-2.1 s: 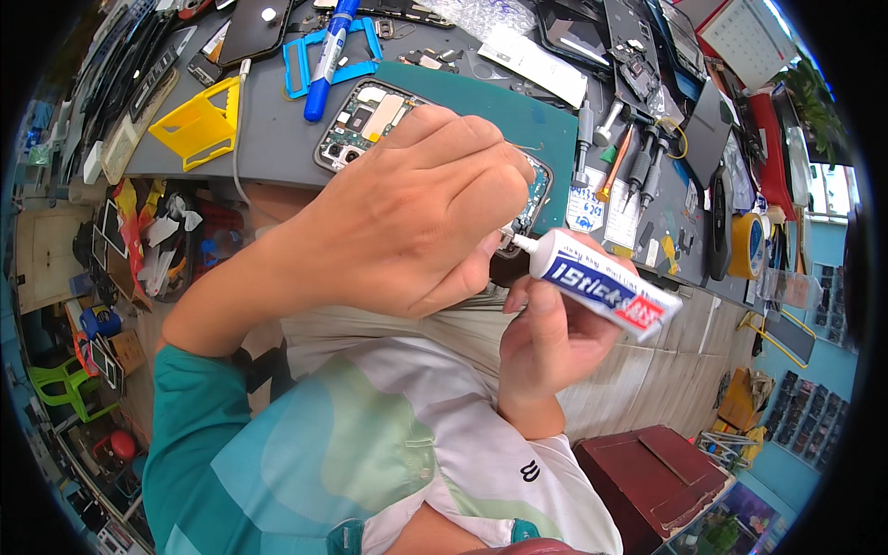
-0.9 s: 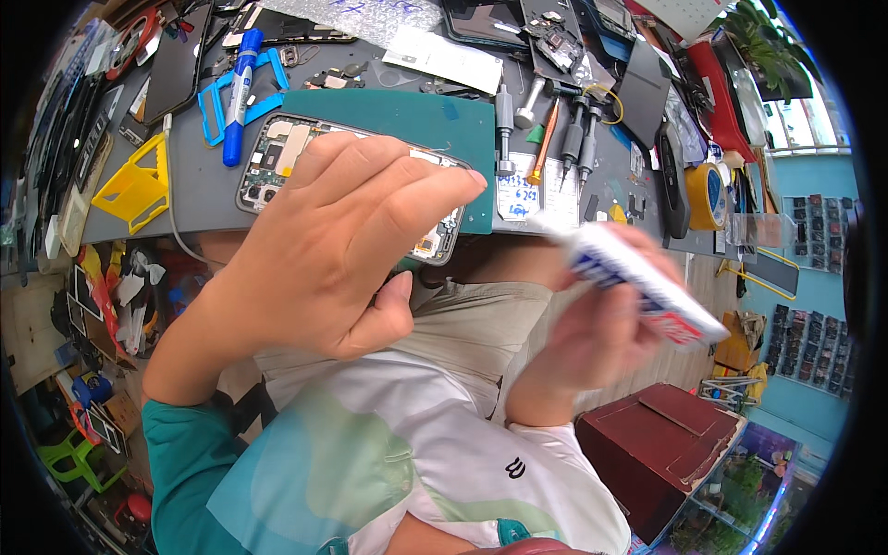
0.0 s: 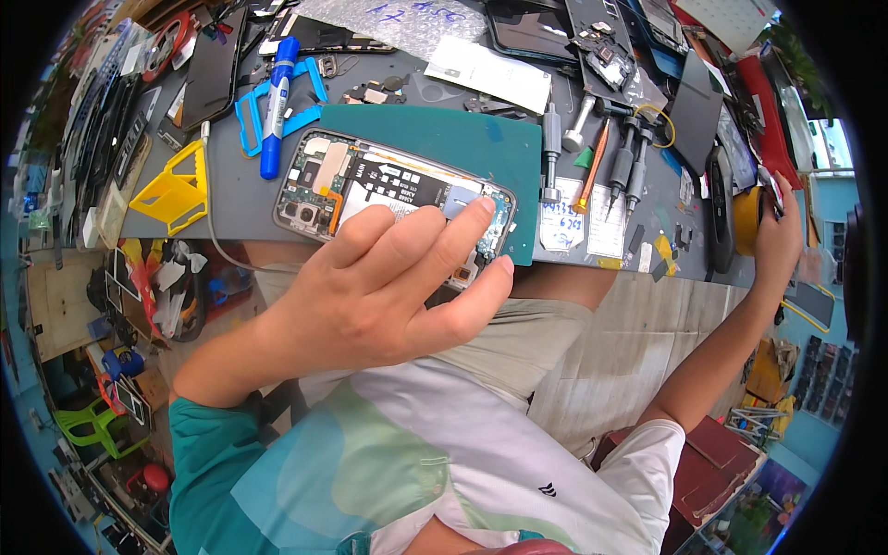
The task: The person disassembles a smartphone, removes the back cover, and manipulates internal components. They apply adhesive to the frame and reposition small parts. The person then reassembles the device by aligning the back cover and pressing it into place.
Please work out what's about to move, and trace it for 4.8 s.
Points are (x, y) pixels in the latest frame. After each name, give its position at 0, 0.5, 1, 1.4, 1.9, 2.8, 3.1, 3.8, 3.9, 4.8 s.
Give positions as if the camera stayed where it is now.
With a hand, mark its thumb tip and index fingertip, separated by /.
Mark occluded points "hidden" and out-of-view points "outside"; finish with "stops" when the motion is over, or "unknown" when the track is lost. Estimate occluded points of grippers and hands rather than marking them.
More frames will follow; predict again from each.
left hand: (454, 279)/(488, 272) (479, 295)/(461, 289) (475, 285)/(459, 283) (493, 296)/(457, 281) (495, 293)/(453, 282) (490, 290)/(461, 287) (492, 291)/(459, 287) (480, 289)/(456, 288) stops
right hand: (772, 196)/(778, 171) (757, 197)/(764, 160) (550, 256)/(513, 190) (550, 262)/(519, 196) (548, 254)/(513, 196) (559, 254)/(523, 196) (556, 255)/(517, 197) (543, 252)/(509, 196) (540, 252)/(509, 196) (534, 249)/(509, 201)

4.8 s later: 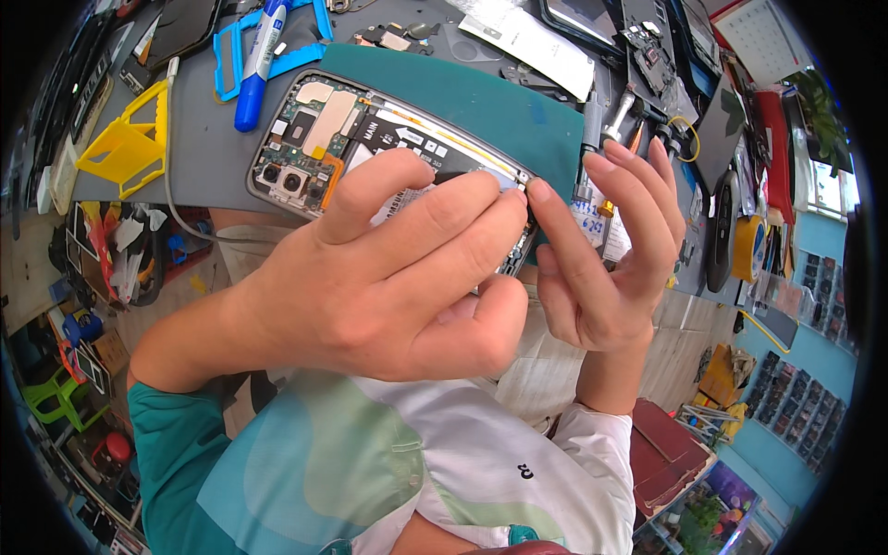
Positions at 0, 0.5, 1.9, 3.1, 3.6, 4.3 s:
small black speaker module: (649, 62) (649, 62) (650, 51) (676, 29) (666, 12) (661, 5)
left hand: (497, 291)/(476, 289) (510, 296)/(475, 292) (470, 285)/(499, 257) (468, 284)/(492, 254) stops
right hand: (550, 247)/(538, 192) (550, 260)/(537, 191) (638, 73)/(673, 41) (685, 32)/(682, 31) (678, 15)/(659, 16) (684, 9)/(664, 3)

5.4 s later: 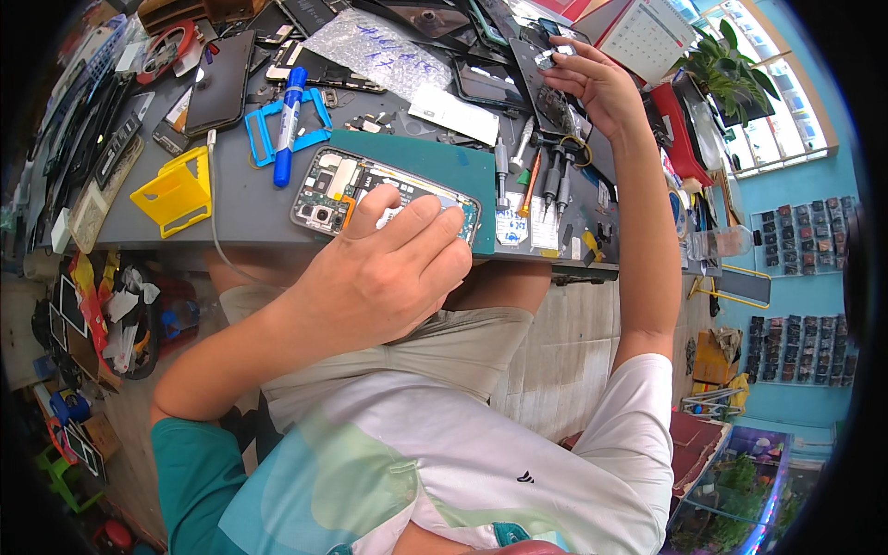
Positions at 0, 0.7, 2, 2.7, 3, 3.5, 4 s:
small black speaker module: (554, 57) (567, 58) (483, 226) (491, 227) (535, 286) (491, 298) (510, 260)
right hand: (564, 57)/(551, 41) (575, 59)/(569, 50) (485, 232)/(503, 188) (504, 227)/(525, 194) (534, 309)/(551, 310) (496, 322)/(500, 330) (512, 270)/(540, 237)

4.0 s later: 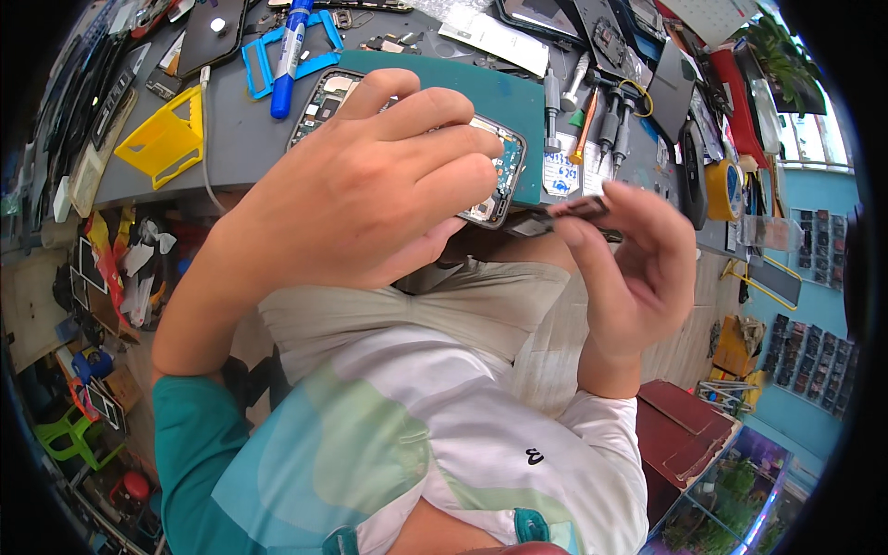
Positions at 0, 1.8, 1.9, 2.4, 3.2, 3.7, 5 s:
small black speaker module: (559, 215) (503, 181) (503, 181) (503, 165) stops
left hand: (434, 217)/(447, 193) (441, 233)/(470, 190) (440, 232)/(468, 192) (435, 220)/(467, 186) (439, 213)/(491, 180) (435, 217)/(498, 182) (455, 210)/(485, 198)
right hand: (560, 228)/(599, 192) (502, 188)/(532, 157) (502, 188)/(532, 158) (511, 186)/(525, 144) (541, 146)/(542, 130) (522, 133)/(532, 143) (513, 138)/(532, 143)

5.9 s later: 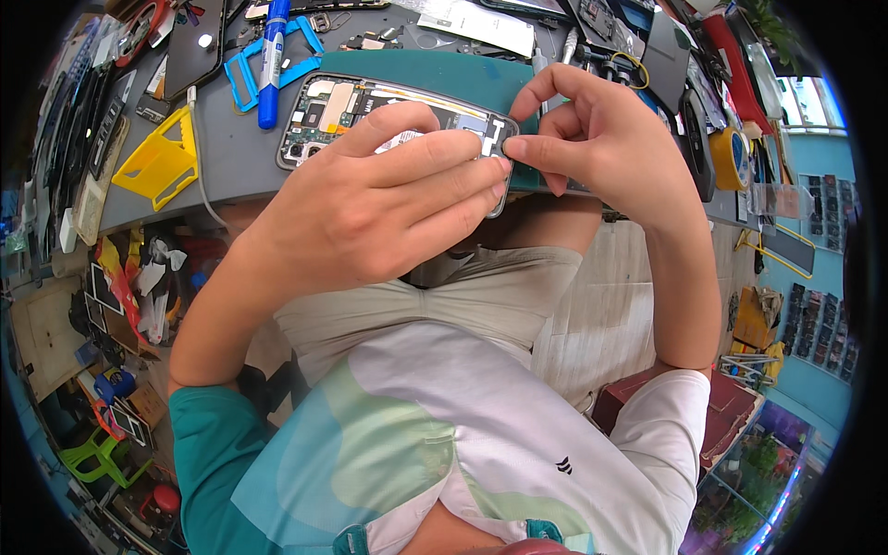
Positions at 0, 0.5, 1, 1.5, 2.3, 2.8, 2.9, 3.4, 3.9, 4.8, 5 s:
small black speaker module: (497, 153) (499, 151) (498, 147) (500, 147) (488, 165) (490, 170) (490, 167) (493, 168) (500, 173) stops
black board cover with charging coil film: (602, 24) (602, 24) (602, 24) (602, 24) (602, 24) (602, 24) (602, 24) (602, 24) (608, 17) (630, 25) (641, 19)
left hand: (451, 208)/(483, 185) (448, 211)/(479, 186) (449, 211)/(478, 187) (452, 210)/(476, 190) (443, 211)/(466, 184) (445, 206)/(466, 182) (435, 204)/(454, 177) (430, 203)/(445, 154) (422, 213)/(436, 158) (355, 255)/(373, 222) (352, 241)/(369, 203)
right hand: (516, 146)/(527, 128) (526, 154)/(528, 131) (531, 151)/(529, 129) (531, 145)/(532, 130) (518, 184)/(528, 141) (497, 222)/(506, 153) (498, 223)/(507, 154) (492, 224)/(506, 152) (610, 26)/outside (617, 14)/(619, 0) (637, 3)/(643, 2)

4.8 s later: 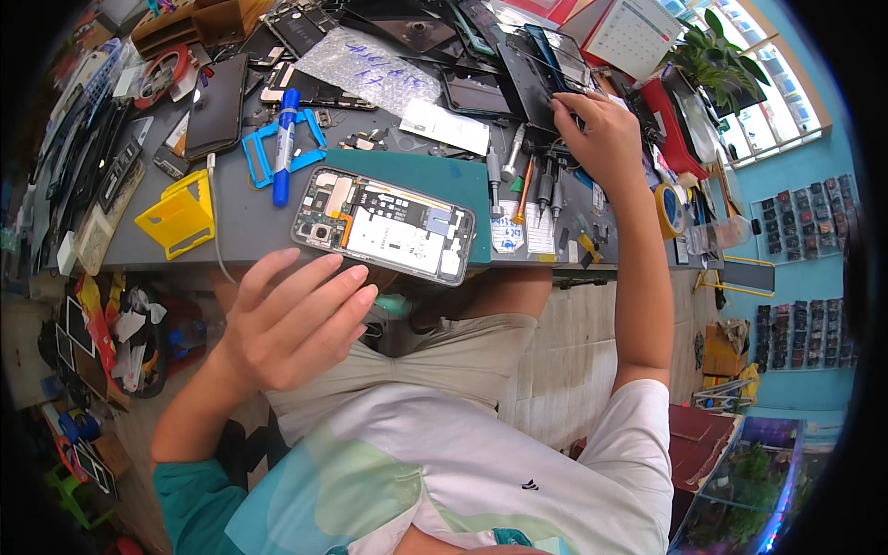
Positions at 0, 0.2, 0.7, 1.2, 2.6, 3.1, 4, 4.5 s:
black board cover with charging coil film: (569, 112) (578, 106) (568, 112) (573, 119) (577, 111) (576, 111) (586, 108) (604, 135)
left hand: (345, 318)/(363, 290) (343, 305)/(361, 275) (444, 232)/(481, 185) (531, 175)/(529, 129) (510, 159)/(534, 133) (512, 149)/(538, 130) (513, 146)/(544, 132) (524, 152)/(547, 133)
right hand: (557, 105)/(560, 92) (575, 92)/(580, 90) (565, 101)/(571, 99) (567, 107)/(572, 103) (594, 90)/(587, 99) (590, 92)/(587, 101) (603, 85)/(596, 94) (631, 114)/(620, 115)

